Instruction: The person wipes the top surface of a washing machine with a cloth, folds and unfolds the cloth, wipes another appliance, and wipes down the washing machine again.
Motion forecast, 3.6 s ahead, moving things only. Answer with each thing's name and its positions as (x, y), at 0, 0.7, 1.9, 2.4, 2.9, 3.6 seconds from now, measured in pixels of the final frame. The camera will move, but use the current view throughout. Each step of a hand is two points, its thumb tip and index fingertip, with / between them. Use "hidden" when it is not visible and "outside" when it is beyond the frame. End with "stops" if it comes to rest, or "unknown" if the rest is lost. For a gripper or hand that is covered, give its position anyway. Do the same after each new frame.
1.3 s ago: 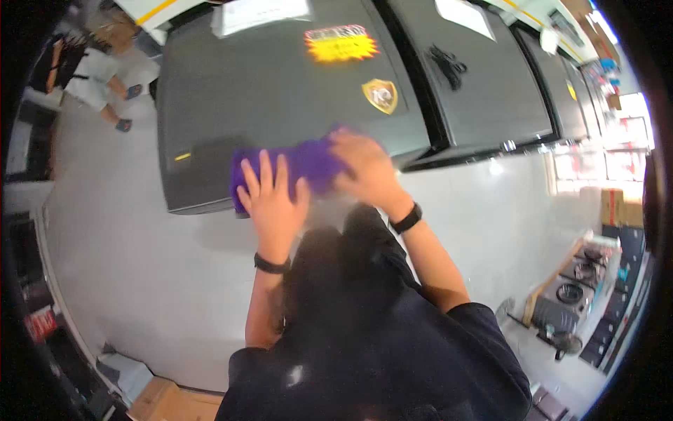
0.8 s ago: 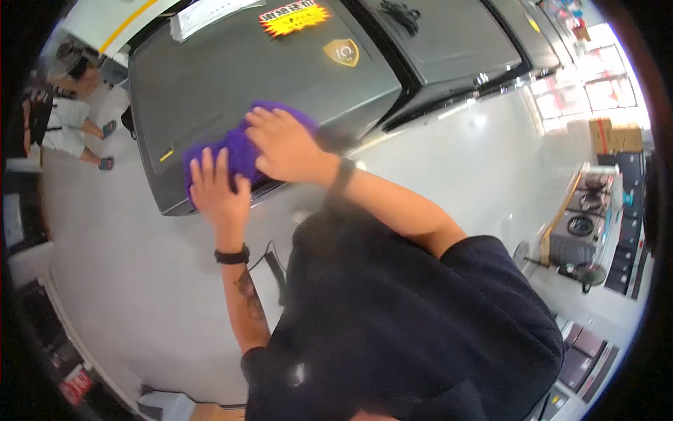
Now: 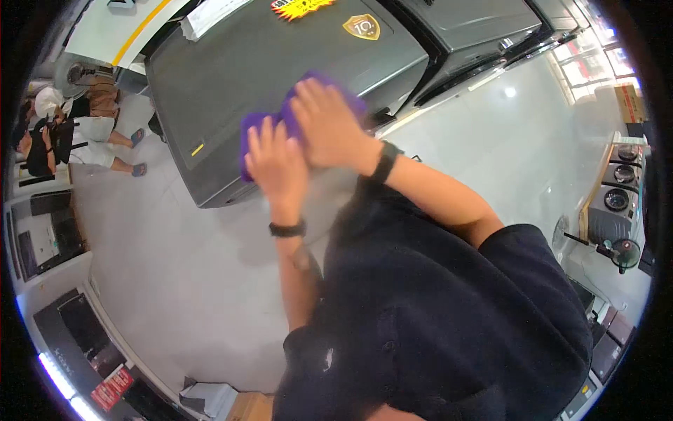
purple cloth: (294, 121) (311, 121) (267, 154) (291, 136) (291, 136) (293, 124)
left hand: (290, 139)/(278, 124) (328, 137)/(309, 117) (273, 173)/(262, 160) (313, 152)/(292, 135) (300, 151)/(286, 131) (300, 142)/(285, 107)
right hand: (304, 137)/(296, 98) (331, 135)/(323, 97) (305, 154)/(269, 131) (328, 133)/(300, 114) (323, 132)/(295, 114) (321, 139)/(298, 106)

